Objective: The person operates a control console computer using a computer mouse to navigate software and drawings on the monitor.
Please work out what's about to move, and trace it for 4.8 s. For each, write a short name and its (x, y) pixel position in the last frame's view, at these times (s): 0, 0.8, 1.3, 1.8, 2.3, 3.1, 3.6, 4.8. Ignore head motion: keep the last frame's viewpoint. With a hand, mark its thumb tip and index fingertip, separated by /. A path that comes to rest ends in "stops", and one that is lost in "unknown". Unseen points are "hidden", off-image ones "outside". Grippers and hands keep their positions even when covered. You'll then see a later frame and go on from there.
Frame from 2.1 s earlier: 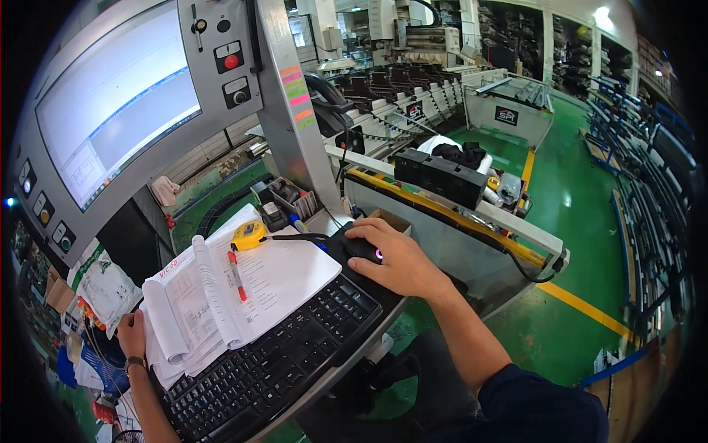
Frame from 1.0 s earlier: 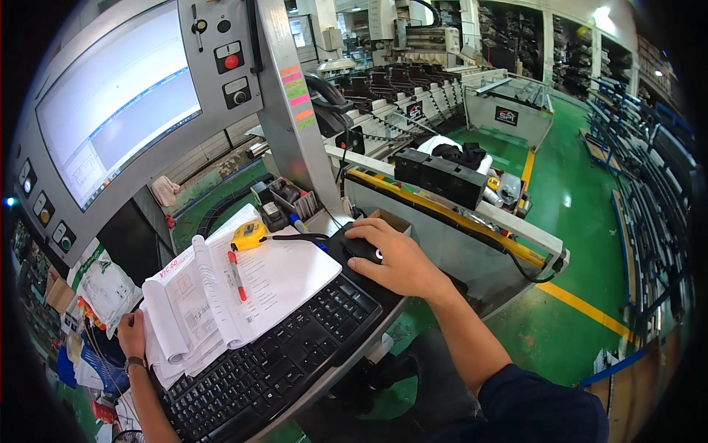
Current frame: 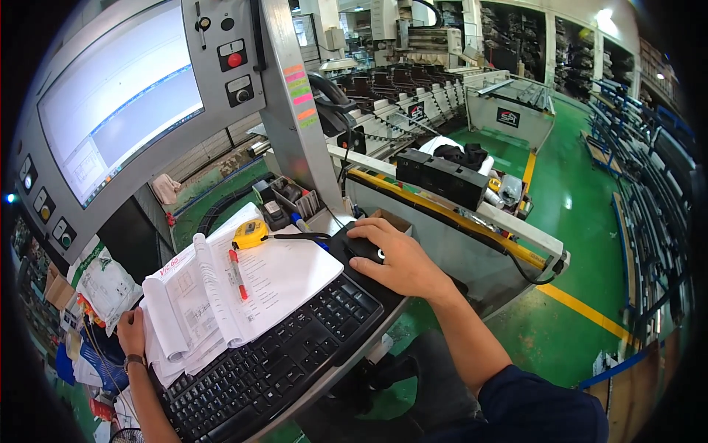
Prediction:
black computer mouse: hidden hidden hidden hidden (363, 245) (377, 236) (378, 223) hidden
left hand: (136, 309)/(134, 315) (136, 308)/(135, 316) (136, 309)/(135, 315) (137, 309)/(135, 316) (137, 310)/(134, 315) (146, 303)/(145, 310) (149, 299)/(148, 308) (150, 288)/(146, 296)

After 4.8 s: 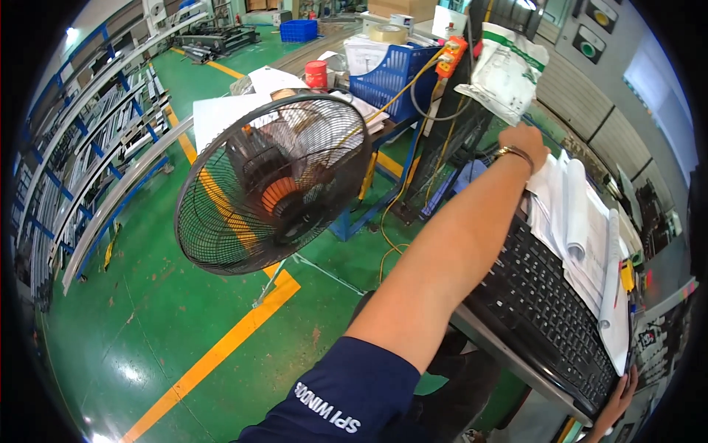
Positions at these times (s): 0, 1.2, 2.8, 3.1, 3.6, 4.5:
right hand: (628, 376)/(635, 365) (617, 371)/(627, 361) (609, 383)/(627, 370) (608, 385)/(625, 371) (612, 379)/(625, 369) (615, 378)/(626, 368)

